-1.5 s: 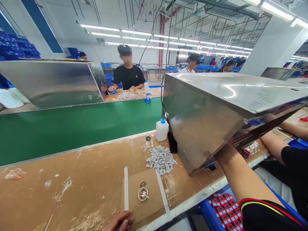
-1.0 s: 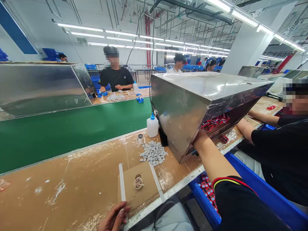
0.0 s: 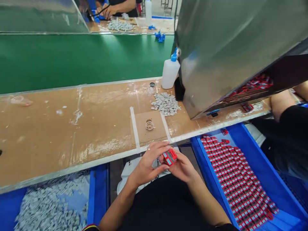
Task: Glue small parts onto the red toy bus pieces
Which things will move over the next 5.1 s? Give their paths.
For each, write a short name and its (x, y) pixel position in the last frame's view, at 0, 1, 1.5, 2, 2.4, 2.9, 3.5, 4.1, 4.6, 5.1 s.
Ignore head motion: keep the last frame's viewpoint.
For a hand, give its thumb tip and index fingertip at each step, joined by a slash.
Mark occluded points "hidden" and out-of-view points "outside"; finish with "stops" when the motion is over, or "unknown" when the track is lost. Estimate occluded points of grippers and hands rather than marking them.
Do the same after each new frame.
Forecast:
red toy bus piece: (170, 157) (149, 142) (149, 142) (149, 143) (147, 141) (149, 139) (150, 140) (150, 140) (151, 141) (147, 141)
thin wooden glue stick: (152, 126) (151, 124) (153, 125) (152, 124) (154, 122) (157, 132) (156, 135) (154, 135) (154, 136) (153, 124)
left hand: (168, 166)/(171, 148) (154, 142)/(153, 139) (155, 143)/(153, 139) (154, 145)/(153, 139) (153, 142)/(151, 137) (152, 140)/(152, 135) (152, 141)/(153, 136) (153, 141)/(153, 137) (153, 141)/(153, 136) (152, 141)/(150, 137)
right hand: (170, 152)/(164, 152) (151, 124)/(146, 124) (154, 121)/(151, 125) (151, 120)/(150, 125) (156, 116)/(156, 118) (158, 128)/(157, 129) (154, 133)/(152, 134) (153, 133)/(149, 135) (152, 133)/(148, 135) (154, 123)/(151, 123)

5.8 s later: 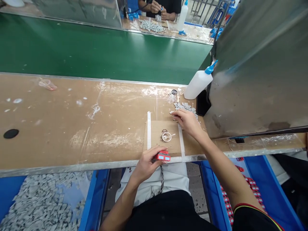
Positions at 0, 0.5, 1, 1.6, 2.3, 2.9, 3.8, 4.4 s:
red toy bus piece: (164, 156) (164, 159) (164, 162) (164, 162) (165, 164) (166, 166) (166, 171) (168, 176)
small grey plastic part: (171, 112) (172, 156) (167, 157) (166, 156) (169, 161) hidden hidden hidden
left hand: (167, 160)/(168, 150) (167, 165)/(168, 148) (167, 168)/(166, 156) (166, 164)/(166, 157) (167, 166)/(167, 159) (166, 165)/(170, 164) (162, 172)/(167, 172) (163, 178)/(166, 178)
right hand: (174, 117)/(170, 118) (175, 158)/(170, 156) (167, 155)/(164, 156) (168, 156)/(168, 163) (170, 160)/(168, 162) (170, 163)/(171, 169) (169, 176)/(168, 164) (167, 182)/(166, 169)

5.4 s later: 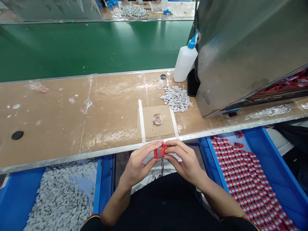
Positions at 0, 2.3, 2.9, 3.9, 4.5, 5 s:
red toy bus piece: hidden hidden (306, 72) (162, 143) (158, 136) (155, 135)

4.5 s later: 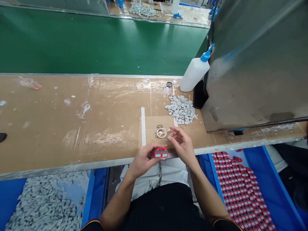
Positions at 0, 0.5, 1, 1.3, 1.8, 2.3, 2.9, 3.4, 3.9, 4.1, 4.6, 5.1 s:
red toy bus piece: (161, 153) (158, 150) (149, 146) (154, 146) (157, 151) (157, 150) (158, 149) (158, 150) (158, 149) (158, 150) (155, 147) (156, 149)
thin wooden glue stick: (166, 131) (163, 131) (165, 131) (164, 132) (167, 132) (168, 134) (165, 146) (165, 146) (165, 146) (164, 146) (167, 134) (165, 135)
left hand: (165, 158)/(164, 148) (163, 154)/(162, 147) (156, 148)/(152, 142) (159, 148)/(157, 142) (161, 154)/(160, 147) (162, 152)/(160, 147) (162, 152)/(160, 147) (162, 152)/(161, 147) (162, 152)/(161, 147) (162, 152)/(161, 147) (160, 151)/(157, 142) (159, 153)/(160, 144)
right hand: (168, 136)/(169, 128) (165, 131)/(161, 132) (168, 130)/(162, 133) (166, 130)/(161, 134) (171, 130)/(169, 131) (174, 131)/(172, 132) (169, 145)/(166, 145) (169, 146)/(164, 147) (167, 147)/(162, 148) (167, 146)/(161, 147) (172, 136)/(167, 136) (177, 120)/(173, 120)

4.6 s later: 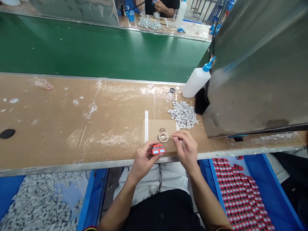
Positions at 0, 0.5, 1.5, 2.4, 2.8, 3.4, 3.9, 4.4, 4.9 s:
red toy bus piece: (158, 150) (158, 151) (160, 156) (161, 159) (161, 158) (164, 165) (168, 165) (167, 172) (168, 178)
small grey plastic part: hidden (177, 122) (176, 146) (163, 154) (165, 156) hidden hidden hidden hidden
left hand: (162, 153)/(160, 145) (162, 155)/(162, 147) (163, 159)/(164, 146) (163, 162)/(164, 154) (163, 160)/(165, 155) (164, 163)/(168, 164) (166, 176)/(168, 165) (162, 176)/(163, 175) (160, 179)/(164, 182)
right hand: (175, 138)/(170, 139) (179, 124)/(175, 124) (180, 149)/(174, 146) (166, 154)/(163, 159) (166, 158)/(161, 161) (165, 163)/(170, 167) (166, 173)/(164, 160) (164, 181)/(162, 165) (165, 185)/(162, 173)

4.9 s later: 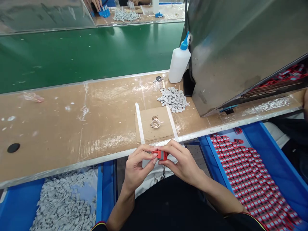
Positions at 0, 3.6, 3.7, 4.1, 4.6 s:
red toy bus piece: hidden (284, 110) (244, 132) (167, 150) (157, 144)
right hand: (159, 161)/(154, 152) (299, 100)/(285, 106) (258, 129)/(245, 130) (172, 143)/(169, 143) (166, 128)/(167, 129)

